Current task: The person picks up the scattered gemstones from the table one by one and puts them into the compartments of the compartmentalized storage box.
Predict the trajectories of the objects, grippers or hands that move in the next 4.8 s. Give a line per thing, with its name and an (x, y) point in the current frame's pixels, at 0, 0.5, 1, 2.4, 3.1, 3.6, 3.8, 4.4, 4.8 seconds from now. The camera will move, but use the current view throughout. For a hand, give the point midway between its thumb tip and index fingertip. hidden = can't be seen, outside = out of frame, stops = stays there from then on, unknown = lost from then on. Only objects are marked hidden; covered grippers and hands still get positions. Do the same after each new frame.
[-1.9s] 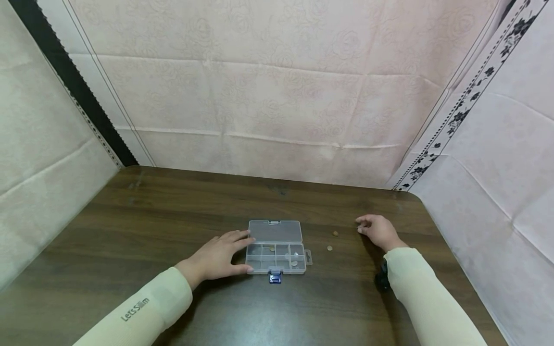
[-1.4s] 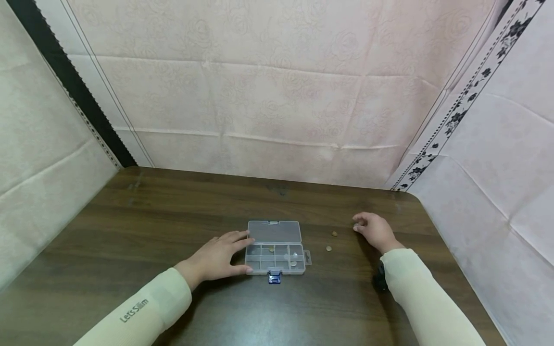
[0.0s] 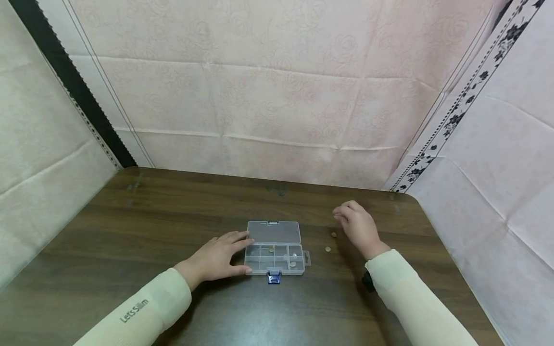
right hand: (332, 217) (322, 218) (312, 226) (289, 252) (282, 261) (280, 262) (279, 263) (270, 259) (274, 255)

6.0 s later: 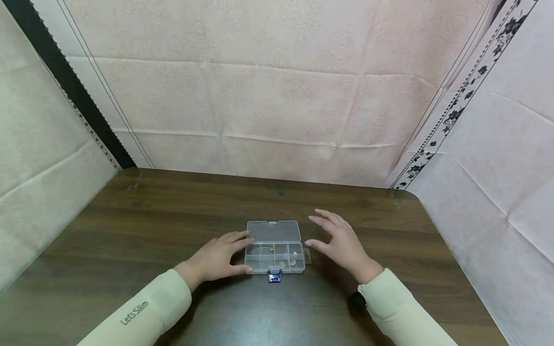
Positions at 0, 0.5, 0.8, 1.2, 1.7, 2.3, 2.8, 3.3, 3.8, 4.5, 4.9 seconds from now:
amber gemstone: (333, 231) (333, 231) (333, 231) (333, 231) (333, 231) (333, 231) (333, 231) (333, 231) (333, 231) (326, 229) (322, 228)
right hand: (306, 230) (318, 224) (323, 224) (328, 223) (331, 223) (329, 230) (329, 232) (328, 232) (329, 232) (324, 228) (319, 228)

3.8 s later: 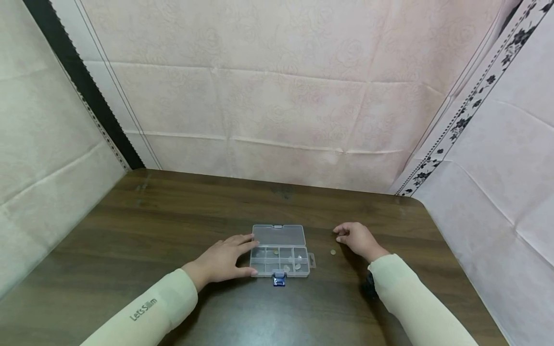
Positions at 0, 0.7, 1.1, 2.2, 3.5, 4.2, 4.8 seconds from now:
amber gemstone: (338, 235) (331, 233) (328, 232) hidden hidden hidden hidden
right hand: (333, 237) (329, 233) (324, 232) (303, 241) (274, 258) (266, 265) (265, 268)

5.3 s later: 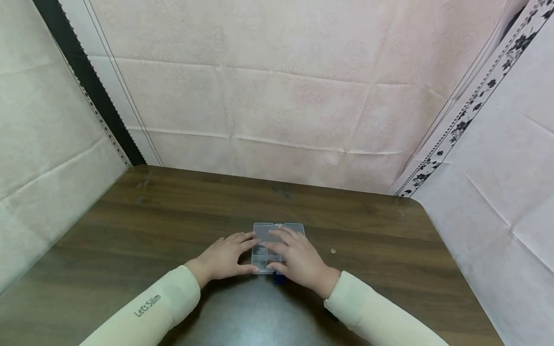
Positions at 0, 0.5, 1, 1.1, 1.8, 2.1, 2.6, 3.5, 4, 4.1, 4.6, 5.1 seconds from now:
right hand: (264, 257) (267, 253) (284, 249) (288, 249) (326, 237) (329, 236) (328, 238) (330, 245) stops

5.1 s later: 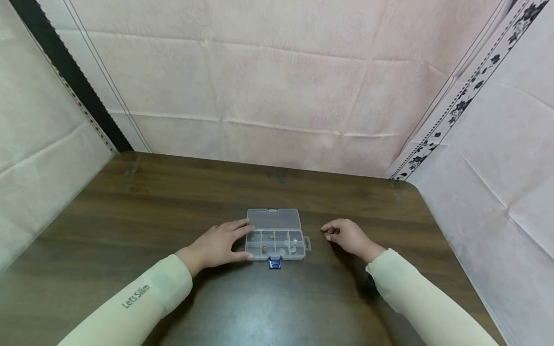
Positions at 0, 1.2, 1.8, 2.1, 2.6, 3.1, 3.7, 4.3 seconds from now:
pale yellow-green gemstone: (326, 235) (321, 233) (314, 228) hidden hidden hidden hidden hidden
right hand: (322, 235) (318, 234) (312, 229) (307, 230) (299, 233) (285, 237) (267, 241) (256, 246)

